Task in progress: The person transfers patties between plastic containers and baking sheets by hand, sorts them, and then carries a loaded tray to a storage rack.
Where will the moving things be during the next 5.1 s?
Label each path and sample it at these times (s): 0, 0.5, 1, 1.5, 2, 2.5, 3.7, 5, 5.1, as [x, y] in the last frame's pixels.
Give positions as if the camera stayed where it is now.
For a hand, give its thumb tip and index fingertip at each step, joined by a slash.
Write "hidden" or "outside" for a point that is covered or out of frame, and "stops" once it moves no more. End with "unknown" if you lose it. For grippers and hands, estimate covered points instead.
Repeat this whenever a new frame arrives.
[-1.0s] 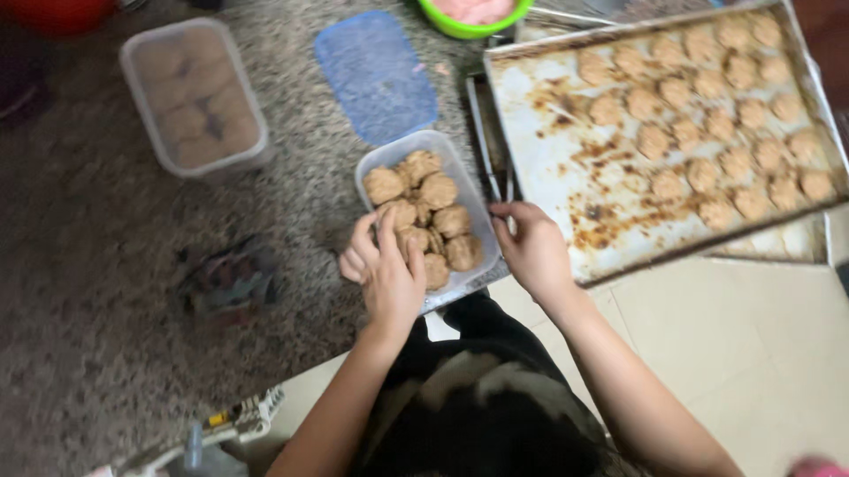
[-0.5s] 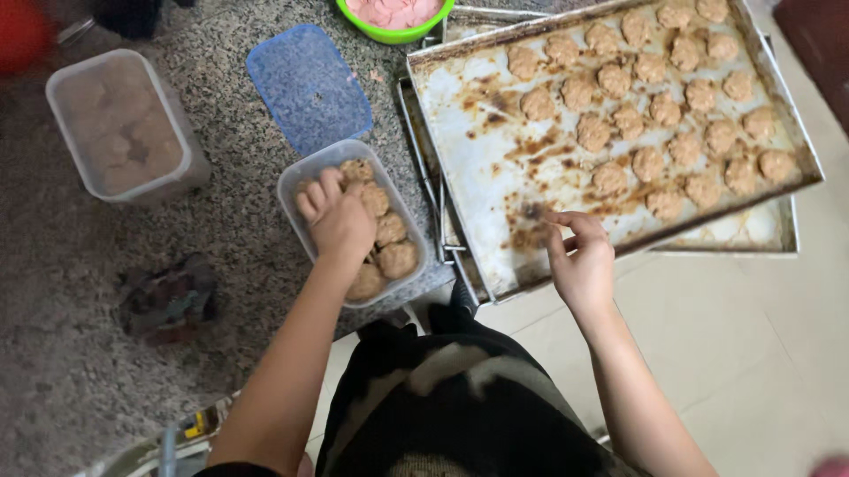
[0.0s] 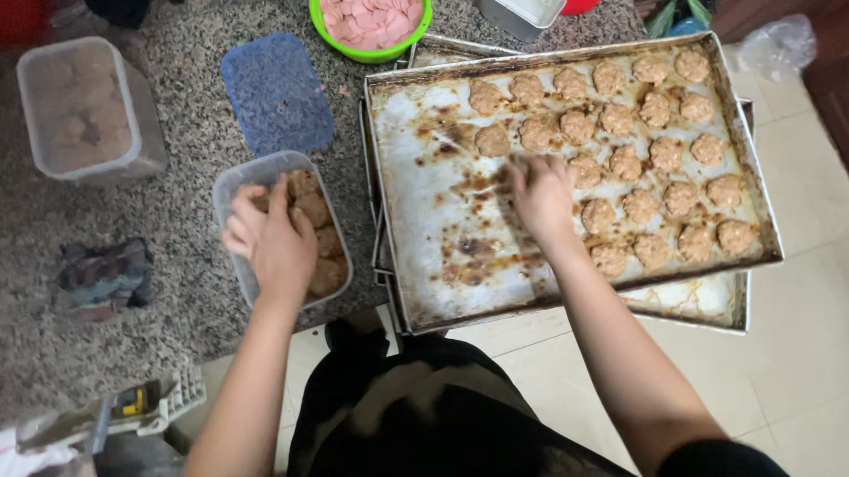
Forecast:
small stack of brown patties: [528, 170] [486, 144] [494, 110] [484, 109] [383, 142] [283, 198] [303, 206] [295, 189] [295, 189]
left hand: [299, 214]/[286, 179] [396, 281]/[377, 247] [398, 292]/[373, 260] [370, 291]/[343, 263] [306, 260]/[294, 230] [298, 262]/[293, 239] [286, 235]/[294, 201] [439, 270]/[429, 224] [450, 271]/[440, 224]
right hand: [515, 170]/[524, 158] [480, 160]/[497, 142] [490, 107]/[506, 98] [478, 123]/[494, 95] [370, 149]/[378, 127] [282, 206]/[288, 182] [315, 230]/[310, 201] [554, 247]/[570, 231] [549, 230]/[561, 220]

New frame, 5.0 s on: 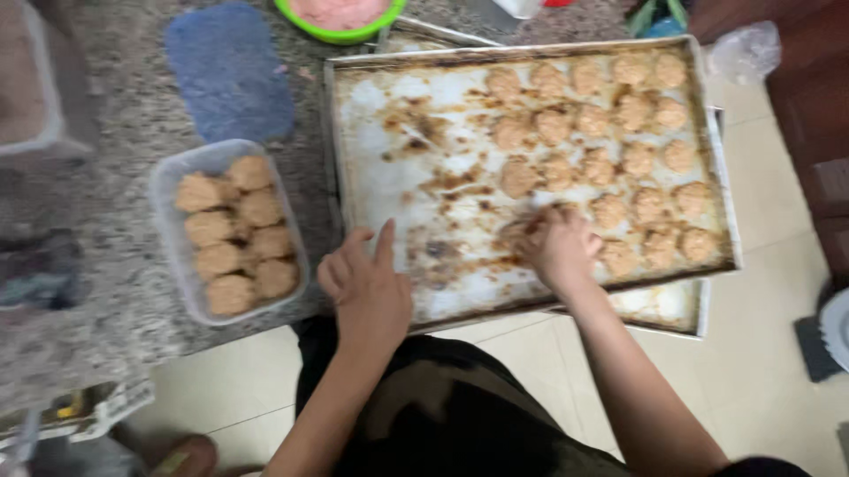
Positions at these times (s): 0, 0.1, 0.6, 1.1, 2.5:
small stack of brown patties: [531, 237] [514, 223] [503, 178] [473, 196] [163, 241]
left hand: [395, 274]/[384, 225] [406, 276]/[395, 226] [406, 290]/[384, 240] [320, 286]/[283, 242] [171, 316]/[168, 286]
right hand: [518, 243]/[534, 227] [513, 226]/[525, 215] [497, 187]/[512, 168] [475, 203]/[497, 178] [199, 230]/[211, 220]

